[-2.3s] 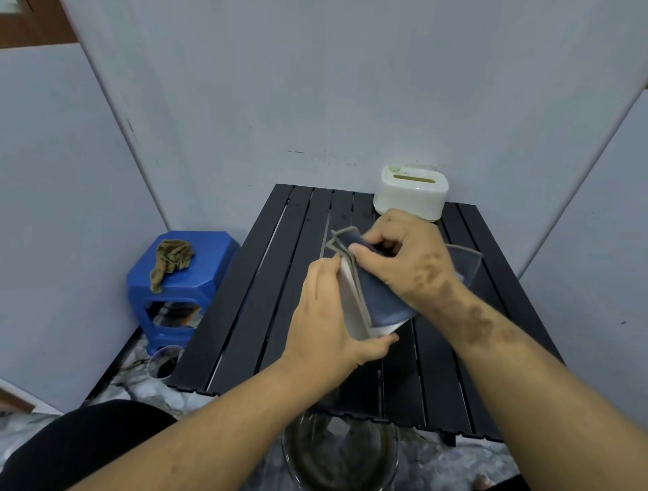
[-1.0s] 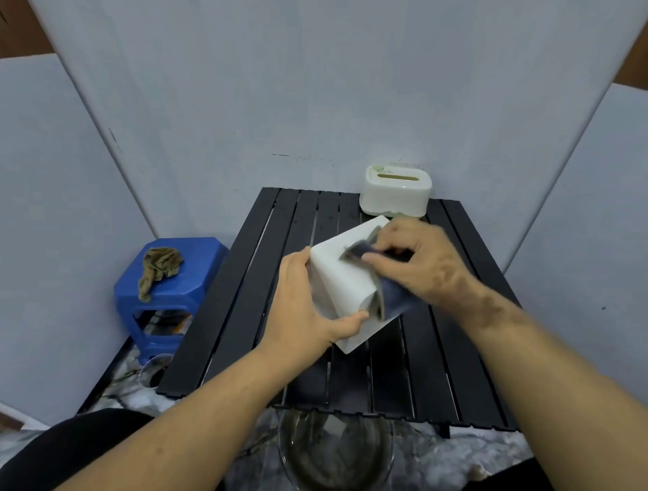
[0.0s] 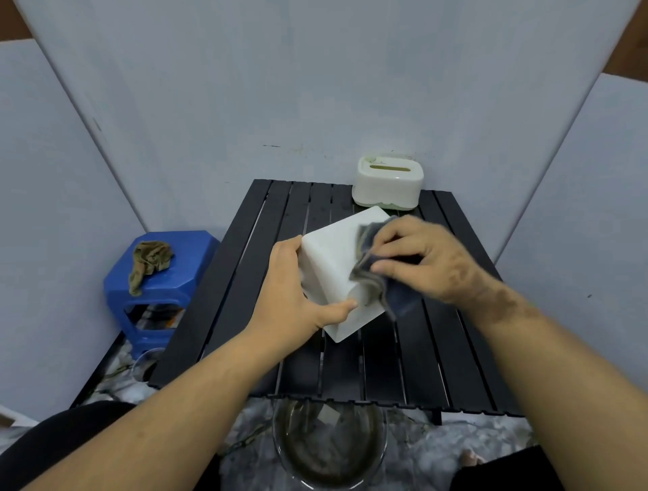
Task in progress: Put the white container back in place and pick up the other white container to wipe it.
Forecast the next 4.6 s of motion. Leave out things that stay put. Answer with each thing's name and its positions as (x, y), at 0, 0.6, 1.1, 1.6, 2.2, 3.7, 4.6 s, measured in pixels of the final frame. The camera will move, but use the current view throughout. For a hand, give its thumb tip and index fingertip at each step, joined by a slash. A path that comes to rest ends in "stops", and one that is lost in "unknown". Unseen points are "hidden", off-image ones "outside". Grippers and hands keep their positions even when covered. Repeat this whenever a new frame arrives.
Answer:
white tissue box with wooden lid: (342, 271) (349, 273) (356, 274) (346, 277) (344, 275) (359, 259) (346, 286)
blue-gray cloth: (385, 269) (385, 260) (395, 240) (367, 259) (389, 260) (434, 303) (414, 289)
left hand: (357, 305)/(319, 242) (359, 308)/(318, 244) (361, 316)/(317, 250) (361, 319)/(315, 251) (351, 310)/(312, 245) (363, 270)/(351, 189) (341, 312)/(304, 247)
right hand: (372, 267)/(368, 260) (369, 252)/(370, 245) (376, 206)/(380, 210) (348, 225)/(349, 226) (377, 240)/(374, 241) (429, 276)/(425, 273) (406, 252)/(405, 248)

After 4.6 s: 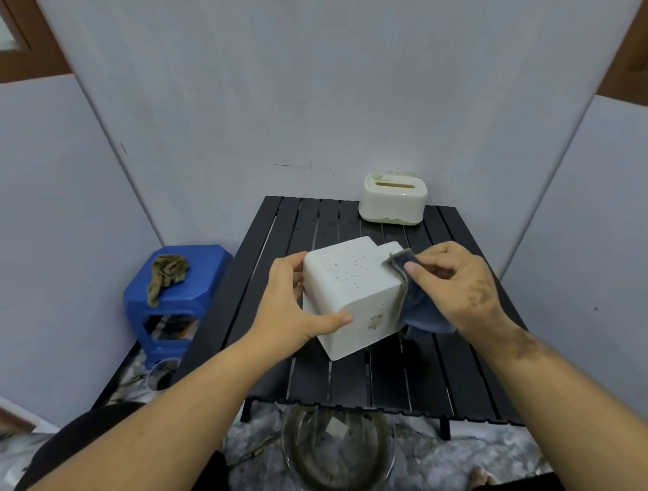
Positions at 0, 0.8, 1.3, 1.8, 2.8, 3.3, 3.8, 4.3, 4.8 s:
blue-gray cloth: (417, 299) (398, 279) (387, 287) (371, 290) (383, 268) (381, 274) (383, 269) (372, 276) (363, 277)
left hand: (349, 320)/(314, 259) (368, 321)/(320, 269) (371, 323)/(321, 269) (370, 322)/(323, 270) (373, 319)/(322, 266) (374, 318)/(323, 267) stops
right hand: (409, 265)/(409, 261) (377, 257)/(380, 257) (367, 263)/(370, 264) (347, 274)/(350, 276) (358, 249)/(364, 254) (354, 249)/(359, 253) (355, 243)/(360, 247) (343, 250)/(349, 256) (329, 252)/(336, 258)

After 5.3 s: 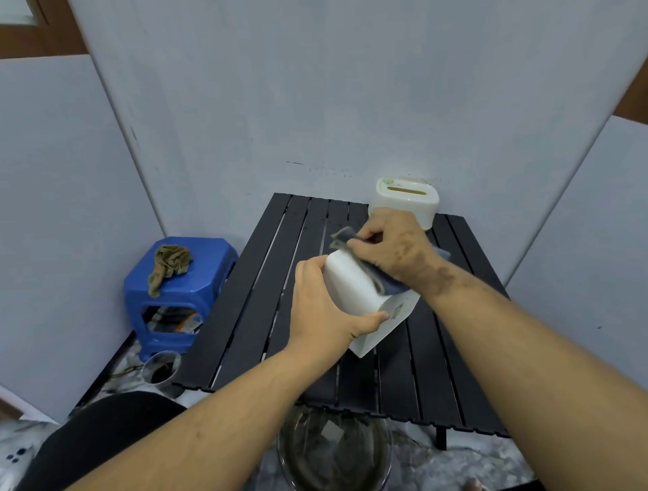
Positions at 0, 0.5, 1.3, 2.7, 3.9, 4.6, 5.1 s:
white tissue box with wooden lid: (368, 297) (371, 292) (371, 289) (373, 288) (381, 284) (381, 291) (356, 281)
blue-gray cloth: (380, 268) (392, 255) (405, 262) (402, 256) (436, 279) (442, 303) (404, 286)
left hand: (390, 318)/(339, 264) (388, 318)/(341, 262) (389, 319)/(343, 261) (386, 311)/(340, 258) (376, 298)/(348, 243) (409, 284)/(402, 242) (357, 299)/(343, 236)
right hand: (351, 239)/(358, 247) (369, 229)/(376, 235) (397, 260)/(398, 258) (380, 232)/(385, 235) (429, 249)/(426, 250) (437, 265)/(431, 272) (402, 266)/(398, 259)

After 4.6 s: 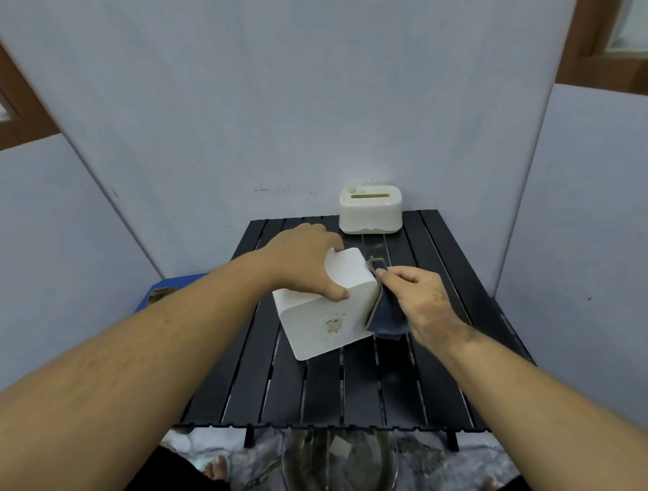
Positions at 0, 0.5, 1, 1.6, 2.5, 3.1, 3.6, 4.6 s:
white tissue box with wooden lid: (326, 304) (288, 300) (273, 306) (275, 309) (303, 296) (299, 307) stops
blue-gray cloth: (387, 306) (331, 298) (289, 282) (314, 290) (339, 266) (325, 253) (309, 259) (312, 262)
left hand: (348, 293)/(343, 252) (289, 318)/(273, 259) (287, 314)/(266, 262) (279, 326)/(254, 274) (276, 284)/(259, 243) (280, 304)/(273, 260) stops
right hand: (376, 269)/(372, 277) (327, 279)/(321, 273) (287, 283)/(285, 264) (299, 266)/(295, 263) (336, 247)/(337, 236) (291, 276)/(292, 266) (297, 264)/(299, 263) (296, 256)/(313, 260)

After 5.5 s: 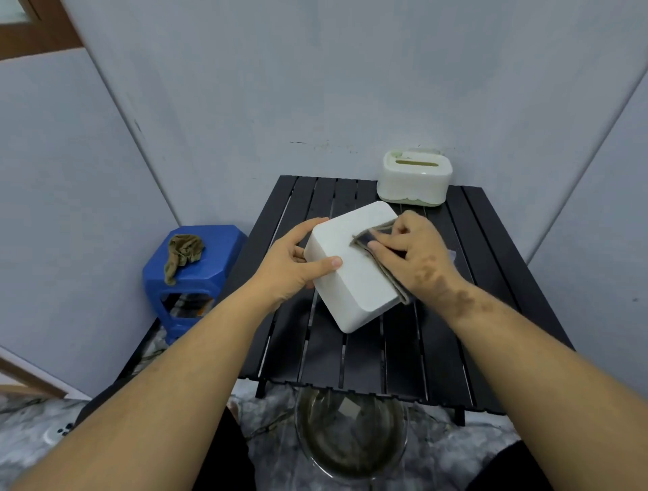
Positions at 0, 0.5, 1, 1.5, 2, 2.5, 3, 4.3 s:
white tissue box with wooden lid: (354, 266) (360, 261) (362, 265) (368, 261) (365, 265) (366, 279) (374, 276) (372, 269)
blue-gray cloth: (385, 255) (394, 285) (410, 273) (392, 292) (406, 251) (397, 256) (397, 240) (438, 302)
left hand: (339, 263)/(330, 222) (340, 262)/(333, 222) (338, 262)/(332, 223) (340, 263)/(337, 220) (342, 264)/(339, 219) (348, 271)/(342, 223) (353, 274)/(342, 217) (344, 269)/(332, 218)
right hand: (370, 239)/(381, 246) (360, 280)/(362, 276) (402, 262)/(400, 262) (378, 290)/(376, 279) (401, 235)/(415, 243) (346, 236)/(351, 232) (383, 211)/(386, 209) (437, 286)/(436, 277)

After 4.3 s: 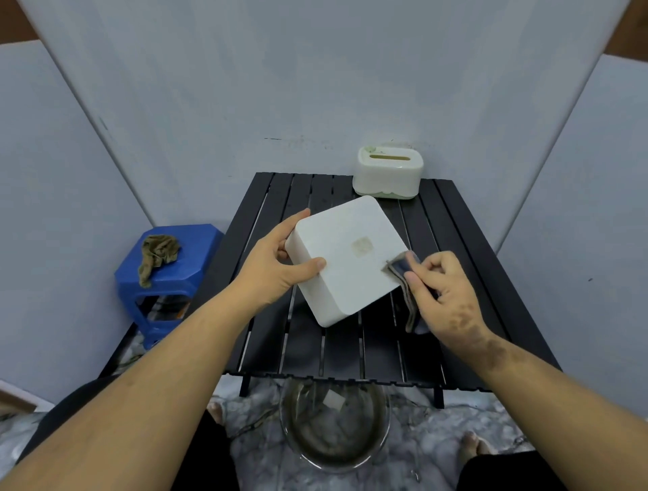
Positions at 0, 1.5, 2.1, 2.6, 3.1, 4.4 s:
white tissue box with wooden lid: (347, 259) (361, 270) (359, 275) (361, 276) (370, 271) (339, 272)
blue-gray cloth: (411, 289) (421, 278) (373, 247) (365, 246) (424, 262) (407, 278)
left hand: (320, 261)/(306, 211) (332, 268)/(314, 215) (335, 267)/(319, 219) (340, 275)/(324, 220) (335, 275)/(323, 216) (310, 314)/(303, 300)
right hand: (409, 273)/(408, 265) (420, 236)/(410, 226) (365, 237)/(365, 233) (357, 234)/(354, 230) (419, 227)/(413, 222) (415, 260)/(415, 240)

